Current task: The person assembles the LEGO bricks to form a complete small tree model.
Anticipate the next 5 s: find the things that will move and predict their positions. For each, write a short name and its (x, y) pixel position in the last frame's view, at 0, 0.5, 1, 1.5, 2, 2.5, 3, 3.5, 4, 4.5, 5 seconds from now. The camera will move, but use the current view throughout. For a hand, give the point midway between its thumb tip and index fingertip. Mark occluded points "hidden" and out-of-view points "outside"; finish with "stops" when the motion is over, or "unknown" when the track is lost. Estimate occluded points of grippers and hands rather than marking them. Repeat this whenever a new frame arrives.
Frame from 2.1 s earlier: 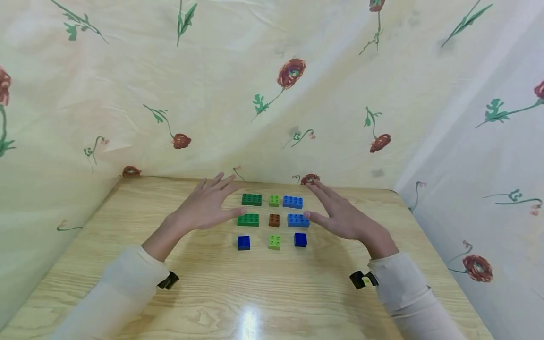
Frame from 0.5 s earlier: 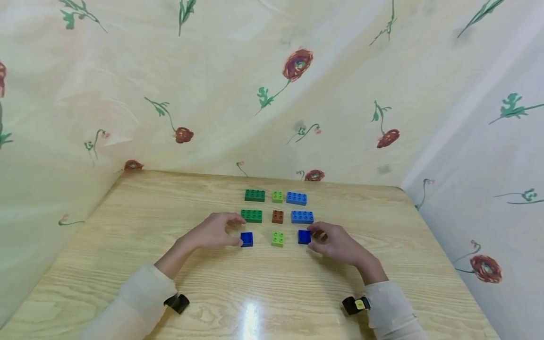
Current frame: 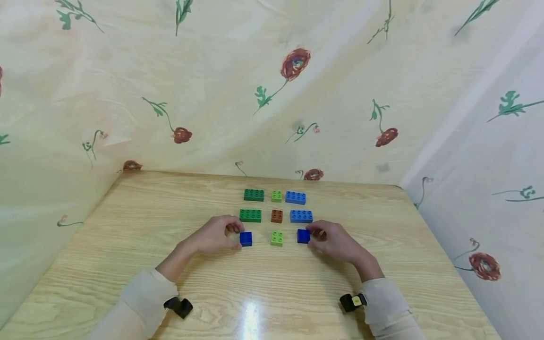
dark blue 2x2 brick: (246, 239) (246, 242) (250, 249) (256, 253) (260, 257) (261, 262) stops
dark blue 2x2 brick: (303, 236) (304, 236) (298, 235) (286, 241) (270, 248) (263, 253) stops
left hand: (251, 241) (251, 243) (255, 249) (261, 255) (265, 258) (266, 258) (265, 251) stops
right hand: (316, 237) (317, 236) (311, 237) (298, 243) (283, 248) (275, 254) stops

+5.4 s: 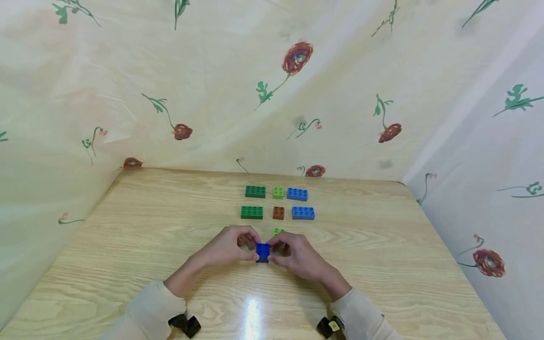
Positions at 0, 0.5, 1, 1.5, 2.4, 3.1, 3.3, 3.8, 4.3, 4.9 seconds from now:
lime green 2x2 brick: (278, 231) (278, 231) (278, 231) (279, 235) (276, 237) (273, 238) (269, 241) (264, 246) stops
right hand: (276, 253) (279, 249) (291, 233) (290, 236) (287, 237) (284, 240) (281, 242) (275, 247) stops

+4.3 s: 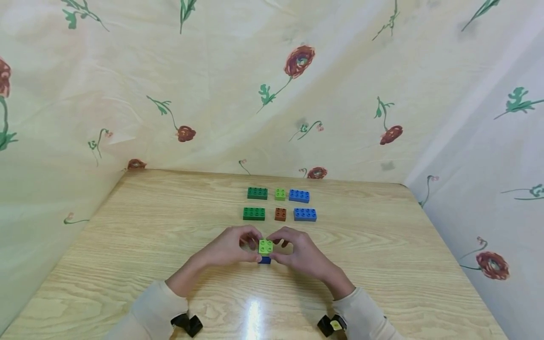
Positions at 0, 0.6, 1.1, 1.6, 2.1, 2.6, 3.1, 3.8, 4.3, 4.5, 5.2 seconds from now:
dark blue 2x2 brick: (264, 263) (264, 262) (264, 262) (264, 262) (269, 260) (271, 257) (276, 255) (276, 253) (276, 253) stops
dark blue 2x2 brick: (264, 259) (264, 258) (264, 259) (264, 258) (269, 256) (271, 254) (276, 251) (277, 249) stops
lime green 2x2 brick: (265, 247) (265, 247) (265, 247) (266, 247) (271, 244) (273, 244) (277, 242) (278, 239) stops
dark green 2x4 brick: (254, 213) (254, 213) (254, 213) (254, 213) (254, 213) (254, 213) (254, 213) (254, 214) (251, 210) (252, 210) (259, 225)
left hand: (271, 250) (271, 246) (271, 247) (271, 247) (277, 245) (274, 221) (270, 213) (269, 214) (266, 210) (268, 210) (274, 227)
right hand: (276, 249) (276, 249) (276, 250) (276, 250) (281, 247) (283, 245) (288, 242) (289, 240) (289, 240) (288, 240) (284, 238)

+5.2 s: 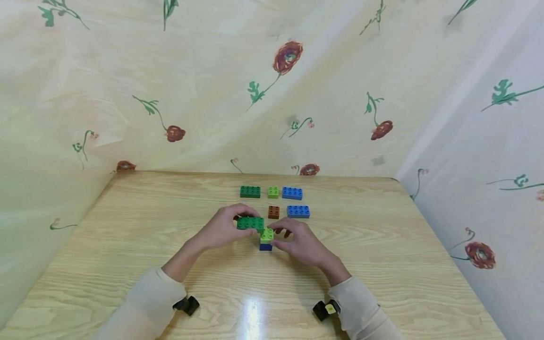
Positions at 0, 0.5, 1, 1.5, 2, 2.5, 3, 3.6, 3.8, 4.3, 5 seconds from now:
right hand: (277, 236) (276, 235) (276, 234) (275, 234) (276, 234) (275, 234) (276, 234) (276, 234) (276, 234) (291, 218) (303, 204)

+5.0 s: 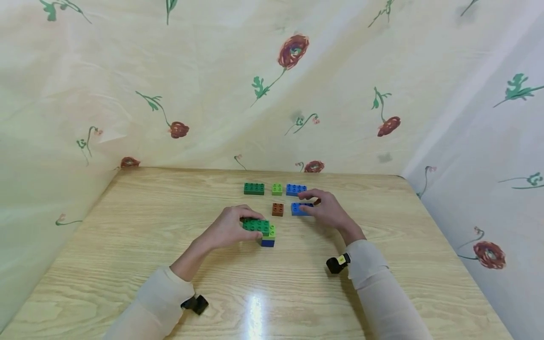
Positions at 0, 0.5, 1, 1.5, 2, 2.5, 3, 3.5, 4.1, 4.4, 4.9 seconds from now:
light blue 2x4 brick: (302, 209) (302, 209) (302, 209) (302, 212) (296, 219) (287, 226) (284, 227) stops
left hand: (274, 228) (273, 229) (273, 228) (273, 228) (273, 229) (273, 229) (273, 229) (274, 229) (273, 229) (272, 228) (259, 228)
right hand: (308, 202) (307, 208) (307, 208) (306, 212) (298, 219) (288, 226) (284, 228) (282, 227) stops

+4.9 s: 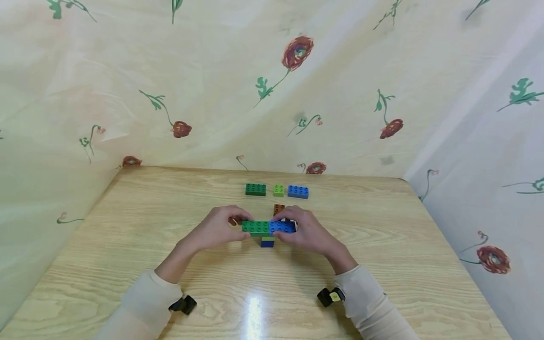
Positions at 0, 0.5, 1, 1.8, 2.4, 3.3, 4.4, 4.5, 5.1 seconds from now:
light blue 2x4 brick: (298, 192) (298, 192) (298, 192) (298, 192) (299, 191) (301, 191) (270, 213) (268, 214) (262, 220)
right hand: (281, 229) (279, 228) (294, 207) (319, 186) (315, 193) (318, 193) (290, 213) (288, 215) (282, 221)

